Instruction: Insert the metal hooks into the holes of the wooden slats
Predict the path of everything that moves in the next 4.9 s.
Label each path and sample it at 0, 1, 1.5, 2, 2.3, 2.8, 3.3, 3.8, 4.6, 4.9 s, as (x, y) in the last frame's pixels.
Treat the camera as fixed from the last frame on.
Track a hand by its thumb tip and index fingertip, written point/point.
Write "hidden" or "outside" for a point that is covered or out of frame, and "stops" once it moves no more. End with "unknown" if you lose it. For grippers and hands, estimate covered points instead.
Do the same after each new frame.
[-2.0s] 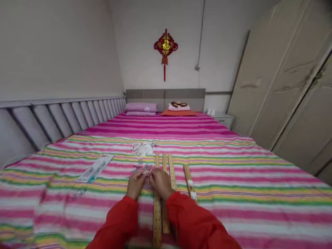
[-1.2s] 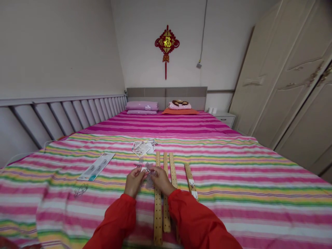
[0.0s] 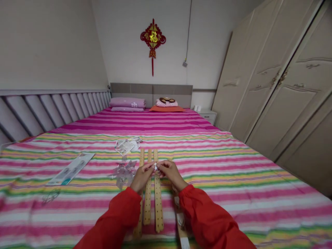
adhesive hook with white pad: (156, 167) (172, 167) stops
left hand: (157, 166)/(157, 162) (171, 167)/(171, 165) (170, 168)/(170, 168) unknown
right hand: (157, 164)/(157, 166) (173, 165)/(175, 167) (173, 167)/(175, 168) (172, 166)/(176, 168) (172, 166)/(176, 168) (172, 166)/(175, 168) (173, 167)/(174, 167) (172, 168)/(171, 166) (175, 164)/(174, 167) (176, 164)/(174, 167)

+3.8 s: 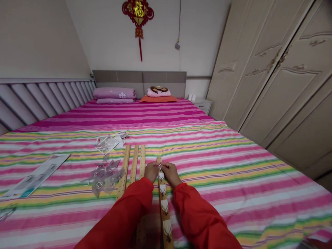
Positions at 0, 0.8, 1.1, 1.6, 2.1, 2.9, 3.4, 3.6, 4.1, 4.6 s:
metal hook with clear pad: hidden (112, 163) (111, 162) (120, 153) (157, 154) (159, 157) (160, 152) (160, 153) (159, 157) (159, 158)
left hand: (159, 167)/(161, 165) (112, 161)/(111, 160) (111, 164)/(109, 166) (119, 150)/(119, 148) (155, 155)/(155, 155) (159, 157)/(157, 157) (159, 152)/(157, 153) (159, 152)/(157, 153) (158, 157)/(157, 158) (157, 159)/(156, 160)
right hand: (160, 165)/(159, 164) (163, 161)/(162, 165) (164, 161)/(163, 164) (165, 161)/(165, 165) (162, 154)/(159, 151) (161, 153)/(160, 153) (165, 152)/(163, 150) (164, 151)/(163, 150) (161, 155)/(162, 154) (161, 158)/(162, 157)

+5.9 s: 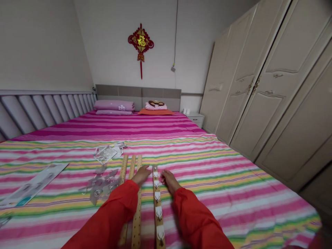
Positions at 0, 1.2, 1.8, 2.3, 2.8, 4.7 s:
wooden slat with white hooks: (158, 206) hidden (165, 215) (198, 188) (206, 191) (205, 191)
perforated wooden slat: (138, 201) (138, 201) (138, 201) (138, 201) (138, 201) (146, 204)
adhesive hook with white pad: (156, 174) hidden (158, 177) (187, 159) (196, 163) (195, 162)
metal hook with clear pad: (155, 168) hidden (156, 171) (185, 154) (193, 158) (192, 157)
left hand: (155, 170)/(153, 165) (82, 215)/(84, 208) (84, 214)/(84, 209) (84, 214)/(85, 210) (82, 216)/(84, 210) (112, 184)/(110, 190)

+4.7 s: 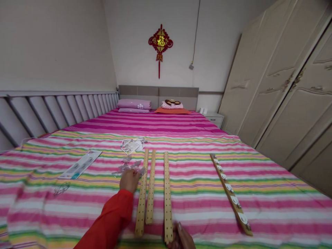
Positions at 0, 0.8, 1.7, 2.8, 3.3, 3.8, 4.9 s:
perforated wooden slat: (168, 194) (168, 195) (167, 186) stops
metal hook with clear pad: (137, 170) (134, 168) (137, 183) (131, 190) (152, 201) (169, 214) (169, 223)
left hand: (139, 172)/(137, 177) (131, 173)/(130, 174) (135, 185)/(134, 183) (129, 192)/(128, 190) (147, 207)/(145, 204) (168, 213)/(165, 201) (168, 212)/(168, 212)
right hand: (179, 221)/(170, 231) (177, 225)/(170, 232) (145, 188)/(146, 191) (147, 184)/(146, 190) (155, 213)/(159, 194) (175, 220)/(176, 217) (173, 219)/(177, 230)

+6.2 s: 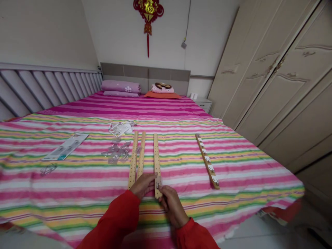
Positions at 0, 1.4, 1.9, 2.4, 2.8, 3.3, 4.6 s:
perforated wooden slat: (157, 165) (156, 162) (156, 155) stops
metal hook with clear pad: hidden hidden hidden (134, 143) (146, 151) (158, 163) (157, 169)
left hand: (160, 173)/(159, 179) (136, 157)/(136, 156) (136, 153)/(138, 151) (134, 143)/(134, 145) (140, 154)/(140, 150) (154, 166)/(153, 162) (151, 173)/(156, 169)

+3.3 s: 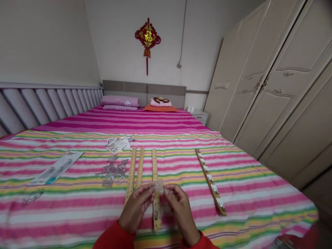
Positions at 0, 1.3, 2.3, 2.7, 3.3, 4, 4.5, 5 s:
metal hook with clear pad: (159, 187) (157, 193) (156, 192) (156, 192) (156, 194) stops
left hand: (153, 190)/(152, 185) (150, 198)/(156, 193) (152, 196)/(157, 188) (152, 195)/(156, 187) (153, 196)/(157, 188) (153, 198)/(157, 189) (151, 196)/(153, 189) (120, 182)/(118, 180)
right hand: (166, 189)/(164, 190) (157, 183)/(157, 186) (158, 184)/(155, 187) (157, 184)/(155, 186) (158, 185)/(155, 185) (158, 196)/(155, 187) (161, 196)/(158, 186) (161, 192)/(160, 189)

